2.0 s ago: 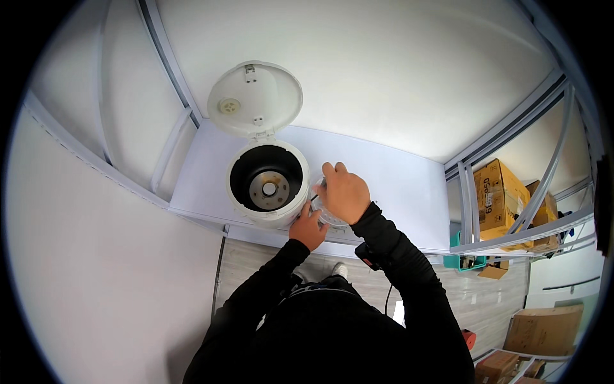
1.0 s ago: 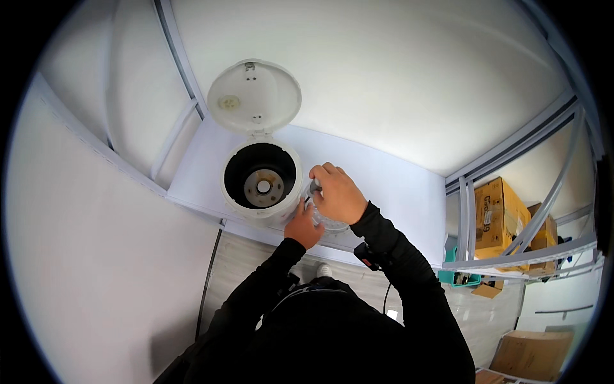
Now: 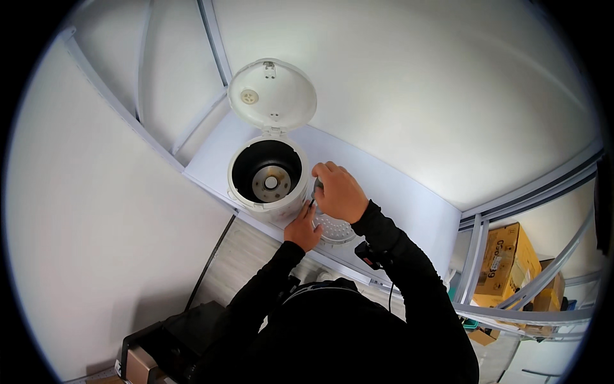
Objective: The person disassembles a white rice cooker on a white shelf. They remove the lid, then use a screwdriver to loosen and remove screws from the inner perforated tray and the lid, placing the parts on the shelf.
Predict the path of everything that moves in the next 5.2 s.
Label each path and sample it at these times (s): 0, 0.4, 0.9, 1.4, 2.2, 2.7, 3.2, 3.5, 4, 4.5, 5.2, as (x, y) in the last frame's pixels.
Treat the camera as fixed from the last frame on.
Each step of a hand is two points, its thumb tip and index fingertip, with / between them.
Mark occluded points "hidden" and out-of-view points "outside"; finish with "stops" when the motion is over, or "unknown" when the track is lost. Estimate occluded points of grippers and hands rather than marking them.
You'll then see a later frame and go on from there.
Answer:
gray-handled screwdriver: (318, 187) (317, 189) (317, 186) (318, 187) (317, 191) (317, 200) (319, 192) (321, 191) (319, 192) (322, 188) (357, 193)
left hand: (320, 226)/(312, 204) (320, 226)/(312, 205) (319, 226)/(312, 204) (319, 225)/(313, 205) (320, 226)/(314, 205) (320, 226)/(315, 206) (320, 226)/(314, 206) (320, 226)/(314, 206) (319, 225)/(313, 205) (319, 226)/(314, 207) (324, 217)/(323, 212)
right hand: (317, 186)/(319, 176) (319, 185)/(315, 177) (321, 184)/(314, 172) (325, 186)/(317, 174) (321, 195)/(316, 185) (330, 203)/(322, 198) (330, 192)/(319, 181) (333, 191)/(323, 180) (329, 191)/(321, 179) (328, 183)/(323, 170) (367, 188)/(370, 174)

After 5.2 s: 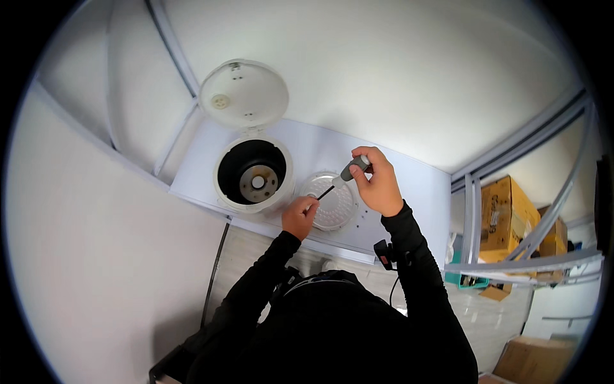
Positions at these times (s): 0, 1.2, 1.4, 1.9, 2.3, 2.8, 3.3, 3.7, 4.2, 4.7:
gray-handled screwdriver: (345, 176) (418, 201) (418, 201) (416, 202) (365, 210) (333, 211) (329, 215) (326, 216) (324, 215) (317, 218)
small dark screw: (316, 200) hidden hidden (357, 217) hidden hidden hidden hidden hidden hidden
left hand: (317, 206)/(315, 201) (356, 220)/(357, 216) (355, 220)/(354, 215) (355, 222)/(352, 212) (315, 223)/(312, 215) stops
right hand: (354, 168)/(354, 154) (425, 194)/(431, 183) (424, 193)/(429, 182) (420, 195)/(426, 182) (366, 206)/(373, 190) (332, 209)/(342, 197) (327, 213)/(339, 202) (321, 216)/(333, 204) (323, 216)/(331, 210) (319, 219)/(325, 206)

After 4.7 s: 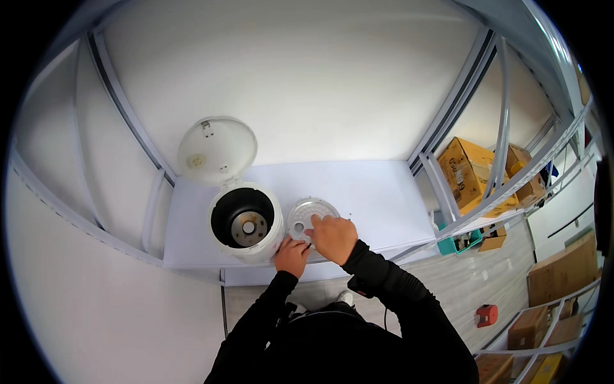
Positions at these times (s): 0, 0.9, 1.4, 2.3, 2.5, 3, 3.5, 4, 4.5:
gray-handled screwdriver: (313, 238) hidden hidden hidden hidden (313, 229) (323, 226) (348, 205) (386, 195)
left hand: (308, 250)/(306, 246) (308, 251)/(306, 245) (306, 251)/(305, 245) (307, 251)/(306, 246) (306, 250)/(305, 246) (307, 251)/(305, 246) (307, 249)/(304, 248) (317, 243)/(315, 242) (341, 244)/(340, 244)
right hand: (314, 238)/(315, 224) (306, 235)/(307, 225) (303, 242)/(304, 228) (305, 241)/(307, 226) (302, 238)/(306, 224) (314, 232)/(311, 221) (320, 225)/(323, 211) (351, 201)/(358, 189) (390, 192)/(397, 182)

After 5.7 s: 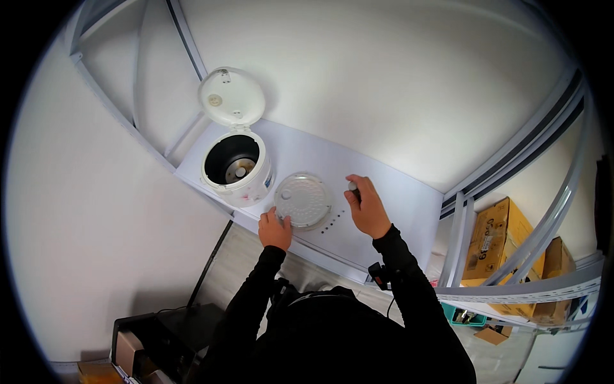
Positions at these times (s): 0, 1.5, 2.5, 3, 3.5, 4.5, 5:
gray-handled screwdriver: (353, 190) (334, 203) (385, 229) (410, 228) (395, 238) (408, 224) (320, 183)
round perforated metal plate: (302, 200) (304, 200) (371, 198) (380, 221) (370, 228) (369, 231) (354, 223)
left hand: (289, 218)/(275, 208) (288, 212)/(281, 206) (358, 219)/(357, 203) (356, 242)/(359, 237) (349, 253)/(352, 249) (356, 233)/(356, 228) (295, 175)/(297, 165)
right hand: (348, 193)/(348, 179) (327, 207)/(339, 205) (381, 223)/(382, 216) (398, 227)/(403, 226) (387, 241)/(399, 232) (408, 215)/(416, 212) (319, 207)/(331, 184)

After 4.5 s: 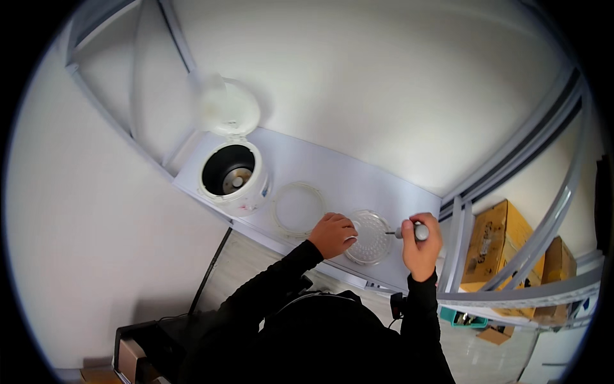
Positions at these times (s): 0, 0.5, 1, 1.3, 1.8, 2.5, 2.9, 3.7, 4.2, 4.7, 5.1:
gray-handled screwdriver: (405, 232) (316, 194) (242, 165) (243, 164) (244, 161) (243, 160) (232, 177) (197, 149) (206, 131) (216, 118) (218, 117)
left hand: (354, 240)/(353, 236) (291, 185)/(294, 175) (244, 156)/(250, 150) (247, 157)/(253, 150) (248, 158)/(255, 147) (223, 142)/(225, 138) (212, 155)/(213, 151) (222, 105)/(236, 107) (234, 110)/(244, 113) (232, 109)/(246, 111) (234, 110)/(249, 112)
right hand: (405, 223)/(413, 220) (314, 218)/(326, 195) (230, 183)/(241, 163) (227, 177)/(244, 163) (229, 175)/(245, 160) (241, 179)/(247, 159) (223, 183)/(236, 177) (206, 152)/(202, 132) (219, 132)/(216, 115) (225, 125)/(221, 111) (226, 124)/(223, 111)

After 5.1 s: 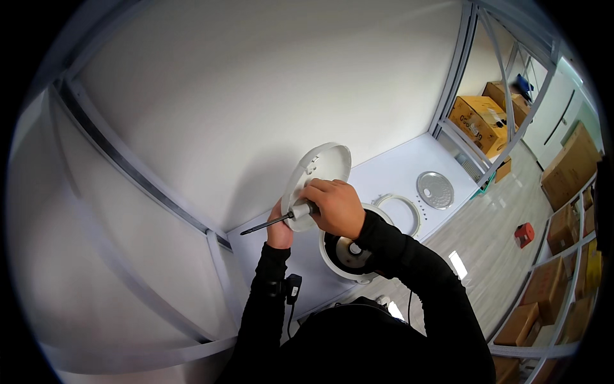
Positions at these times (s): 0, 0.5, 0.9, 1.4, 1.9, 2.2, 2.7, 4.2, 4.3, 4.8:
gray-handled screwdriver: (299, 211) (302, 214) (305, 220) (322, 232) (395, 247) (461, 231) (490, 228) (448, 191) (449, 192) (453, 188)
white round steam valve: hidden hidden hidden (263, 209) (383, 222) (459, 219) (487, 216) (457, 192) (457, 193) (461, 190)
left hand: (278, 199)/(292, 188) (277, 197)/(292, 188) (274, 197)/(290, 191) (247, 217)/(251, 195) (368, 224)/(363, 208) (441, 220)/(439, 209) (472, 215)/(468, 210) (451, 204)/(446, 195) (452, 203)/(446, 194) (454, 198)/(450, 189)
right hand: (314, 209)/(306, 198) (317, 215)/(310, 203) (320, 221)/(314, 207) (328, 228)/(317, 214) (390, 238)/(388, 227) (452, 234)/(459, 222) (484, 230)/(491, 222) (455, 192)/(453, 190) (455, 193)/(453, 190) (459, 198)/(457, 191)

